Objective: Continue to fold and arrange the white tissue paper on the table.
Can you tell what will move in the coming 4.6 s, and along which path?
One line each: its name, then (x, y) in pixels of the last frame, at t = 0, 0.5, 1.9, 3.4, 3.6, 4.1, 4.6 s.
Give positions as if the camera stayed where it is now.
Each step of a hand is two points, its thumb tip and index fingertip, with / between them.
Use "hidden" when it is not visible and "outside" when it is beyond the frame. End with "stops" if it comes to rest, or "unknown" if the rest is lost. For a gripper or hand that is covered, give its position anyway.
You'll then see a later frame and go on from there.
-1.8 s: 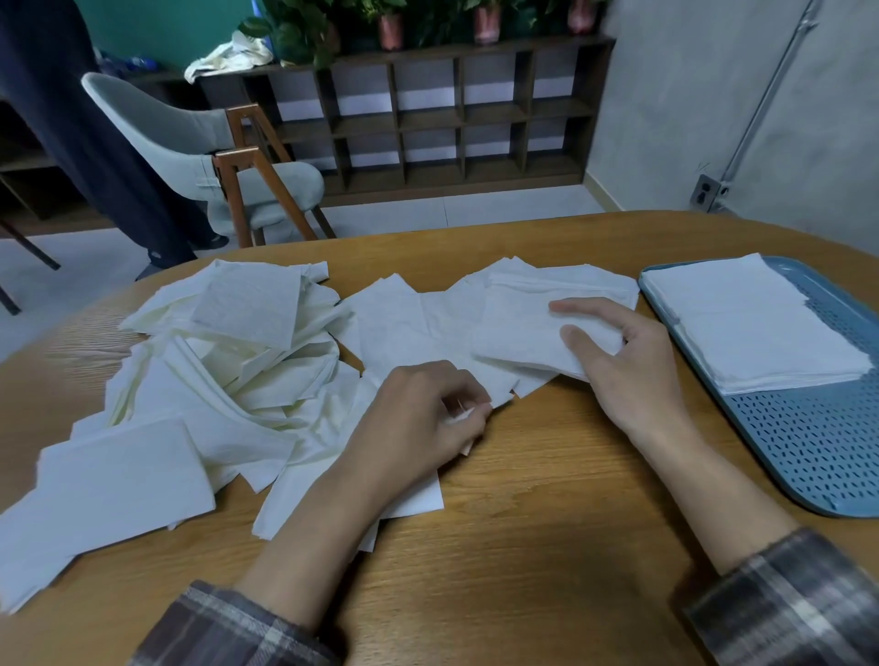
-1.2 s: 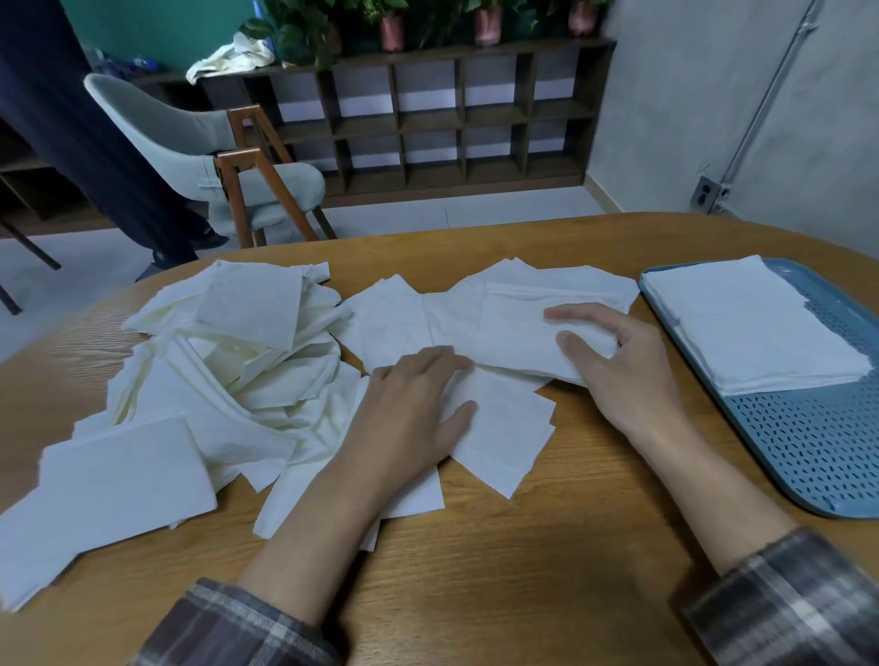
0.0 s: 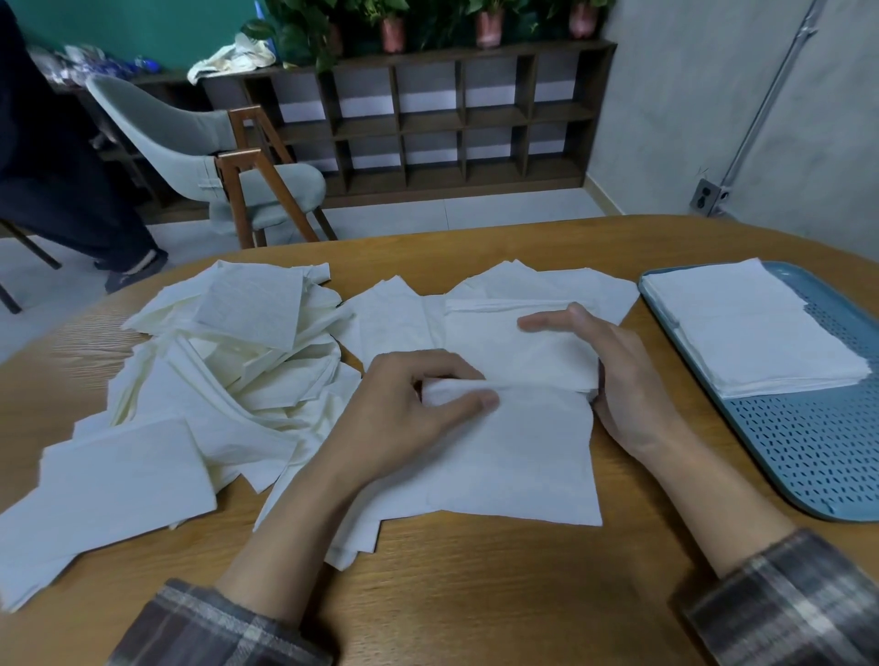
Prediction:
stack of white tissues: (519, 346) (496, 377) (531, 351) (500, 385) (500, 385) (513, 373) (507, 379)
white tissue sheet: (508, 428) (493, 385) hidden hidden hidden hidden hidden
white tissue sheet: (519, 497) (519, 497) (523, 472) (498, 388) (499, 387) hidden hidden
left hand: (488, 395)/(484, 396) (463, 352)/(461, 354) (514, 450)/(512, 427) (463, 358)/(471, 349) (465, 358)/(473, 348) (475, 330)/(468, 307) (479, 370)/(469, 313)
right hand: (569, 302)/(521, 325) (522, 342)/(499, 327) (550, 341)/(534, 324) (522, 347)/(506, 312) (533, 329)/(504, 319) (552, 315)/(550, 264) (523, 382)/(510, 343)

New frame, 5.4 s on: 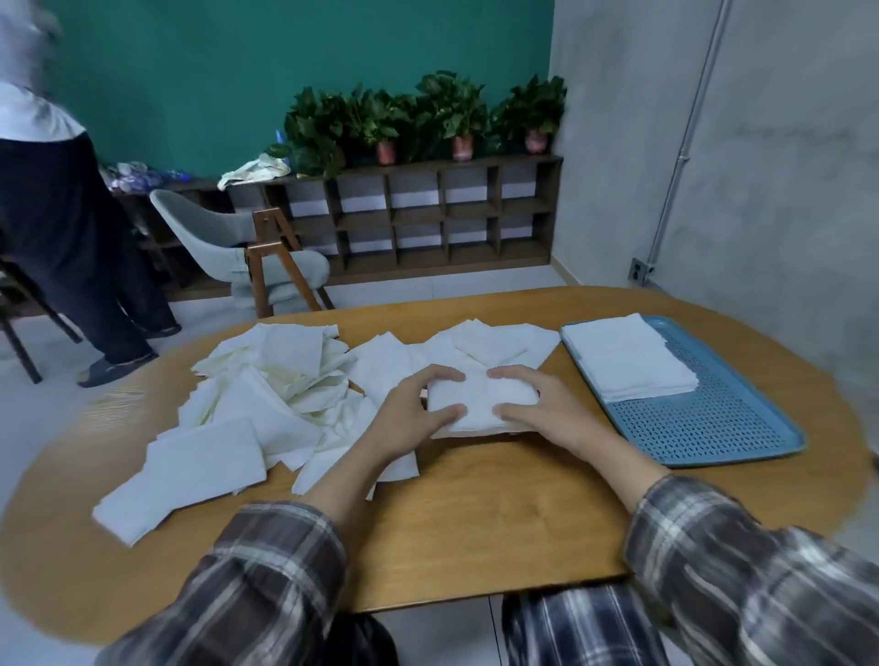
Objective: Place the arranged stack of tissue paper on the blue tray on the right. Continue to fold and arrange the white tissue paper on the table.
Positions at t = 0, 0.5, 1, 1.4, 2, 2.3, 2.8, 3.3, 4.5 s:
stack of white tissues: (481, 402) (621, 390) (674, 415) (665, 414) (654, 417) (652, 418) (665, 419) stops
left hand: (463, 404)/(463, 377) (586, 393)/(590, 369) (635, 408)/(630, 400) (628, 408)/(626, 398) (650, 409)/(630, 372) (648, 410)/(631, 374) (639, 398)/(623, 362) (476, 401)/(476, 384) (417, 395)/(421, 393)
right hand: (495, 409)/(486, 375) (643, 394)/(642, 358) (694, 418)/(693, 384) (690, 413)/(685, 382) (656, 392)/(651, 360) (656, 393)/(650, 362) (649, 385)/(643, 353) (524, 383)/(514, 365) (449, 395)/(438, 374)

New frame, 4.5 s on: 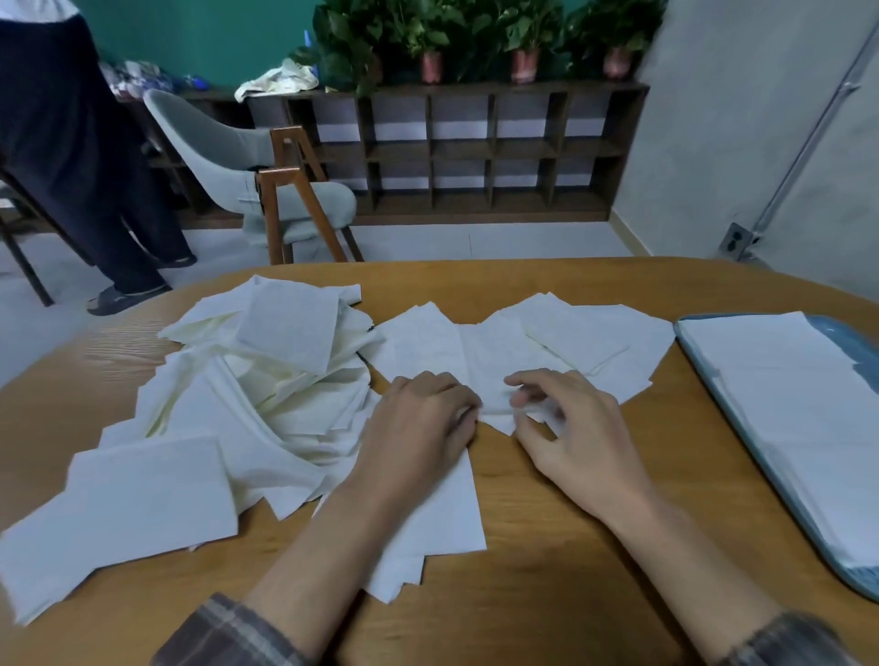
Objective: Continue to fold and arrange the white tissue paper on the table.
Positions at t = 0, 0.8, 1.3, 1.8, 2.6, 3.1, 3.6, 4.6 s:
bundle of white tissues: (497, 371) (487, 406) (495, 426) (499, 428) (524, 420) (505, 443) stops
white tissue sheet: (442, 508) (442, 508) (442, 508) (442, 508) (480, 503) (489, 449) (498, 442) (503, 448)
left hand: (468, 411)/(476, 409) (459, 382)/(466, 386) (460, 394)/(466, 362) (454, 394)/(446, 355) (474, 423)/(480, 425) (474, 403)/(471, 394) (478, 398)/(467, 399) (471, 394)/(456, 413)
right hand: (518, 418)/(505, 386) (513, 407)/(513, 376) (513, 410)/(514, 405) (519, 418)/(502, 414) (534, 392)/(519, 396) (522, 410)/(511, 401) (524, 398)/(513, 391) (528, 409)/(530, 406)

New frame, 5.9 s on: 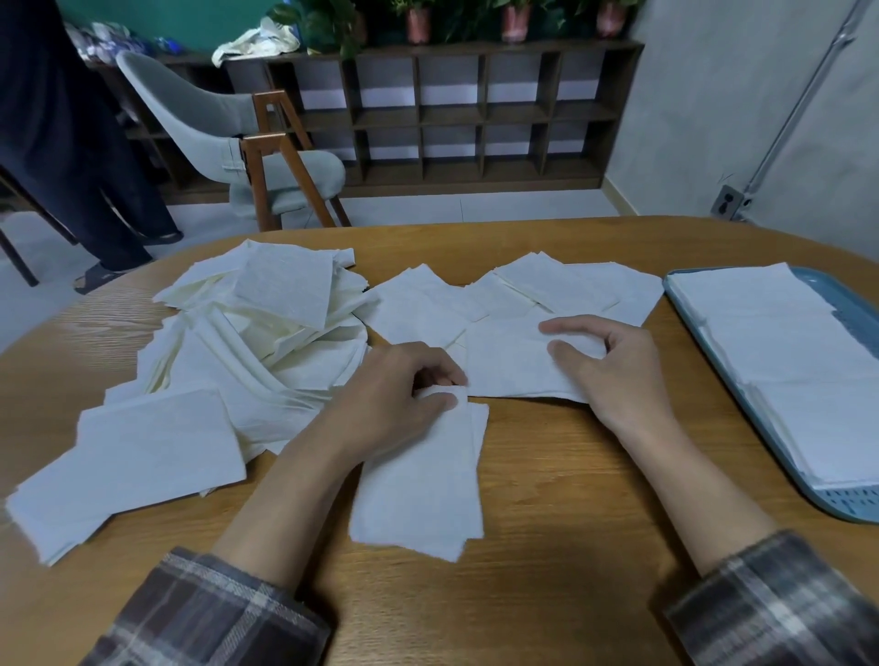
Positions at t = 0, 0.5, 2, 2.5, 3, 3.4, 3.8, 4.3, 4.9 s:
bundle of white tissues: (525, 358) (522, 351) (506, 360) (530, 337) (522, 344) (516, 338) (498, 368) (491, 370) (498, 353)
white tissue sheet: (419, 470) (497, 476) (507, 362) hidden hidden hidden hidden hidden hidden
white tissue sheet: hidden hidden (500, 485) (500, 485) (502, 477) (507, 422) (493, 390) (488, 375) hidden
left hand: (449, 397)/(463, 383) (472, 385)/(478, 389) (470, 343)/(460, 304) (473, 385)/(476, 333) (503, 437)/(490, 431) (485, 378)/(485, 380) (470, 349)/(464, 320) (469, 340)/(458, 321) (460, 340)/(443, 295)
right hand: (558, 340)/(543, 326) (555, 338)/(537, 314) (522, 347)/(528, 302) (562, 337)/(549, 313) (551, 342)/(537, 319) (556, 305)/(525, 322) (522, 346)/(509, 343) (499, 363)/(510, 286) (518, 349)/(515, 311)

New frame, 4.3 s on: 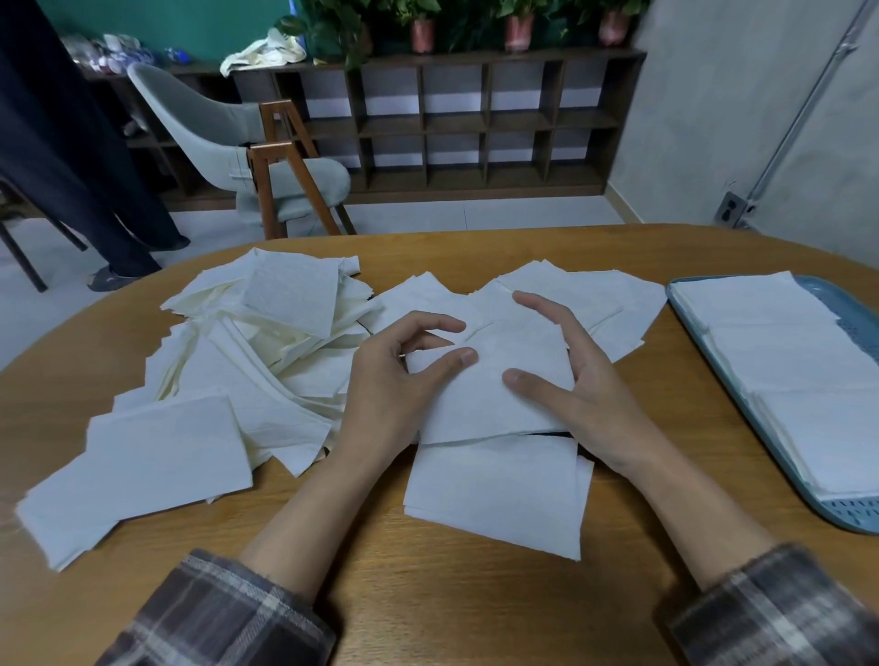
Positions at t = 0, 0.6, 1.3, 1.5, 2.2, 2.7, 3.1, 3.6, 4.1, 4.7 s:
bundle of white tissues: (494, 379) (502, 362) (520, 357) (517, 358) (506, 375) (492, 384) (500, 375) (518, 359) stops
white tissue sheet: (494, 490) (494, 490) (500, 470) (505, 467) (498, 408) (488, 387) hidden hidden hidden hidden
white tissue sheet: hidden hidden (505, 516) (505, 516) (505, 516) (505, 516) (505, 516) (505, 516) (502, 486) (503, 480)
left hand: (473, 349)/(462, 330) (464, 349)/(447, 304) (508, 441)/(504, 425) (506, 425)/(502, 423) (475, 358)/(480, 341) (466, 345)/(454, 315) (477, 346)/(457, 309) (496, 393)/(477, 326) (516, 459)/(513, 444) (502, 429)/(511, 430)
right hand: (503, 372)/(513, 296) (522, 358)/(519, 320) (547, 354)/(527, 331) (542, 338)/(525, 328) (516, 358)/(506, 352) (503, 373)/(512, 297) (516, 361)/(534, 283) (545, 357)/(528, 331) (545, 361)/(526, 333) (538, 354)/(523, 334)

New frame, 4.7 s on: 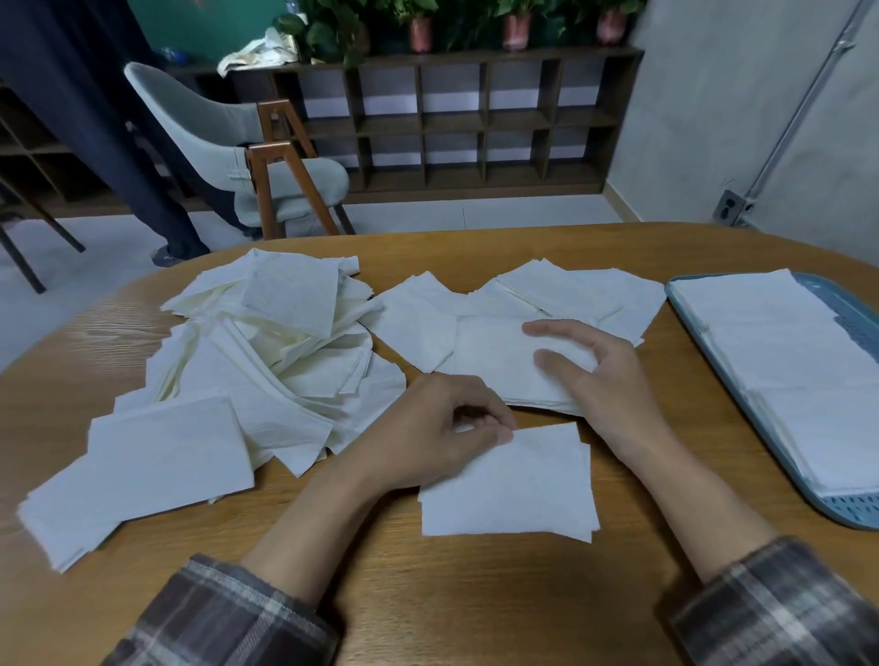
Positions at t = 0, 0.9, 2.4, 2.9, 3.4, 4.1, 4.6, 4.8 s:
bundle of white tissues: (515, 361) (498, 385) (517, 363) (518, 358) (513, 367) (515, 348) (500, 378) (500, 377)
white tissue sheet: (505, 478) (496, 387) hidden hidden hidden hidden hidden hidden
white tissue sheet: hidden (517, 490) (513, 471) (512, 453) (508, 463) (504, 412) (499, 375) (500, 375)
left hand: (502, 428)/(512, 429) (471, 352)/(457, 317) (502, 434)/(502, 426) (499, 415)/(498, 409) (503, 417)/(506, 416) (484, 368)/(490, 371) (469, 351)/(459, 314) (468, 357)/(459, 317)
right hand: (538, 353)/(524, 333) (511, 366)/(516, 299) (547, 356)/(527, 333) (545, 329)/(527, 331) (548, 312)/(514, 337) (574, 303)/(519, 329) (531, 347)/(517, 341) (521, 354)/(513, 324)

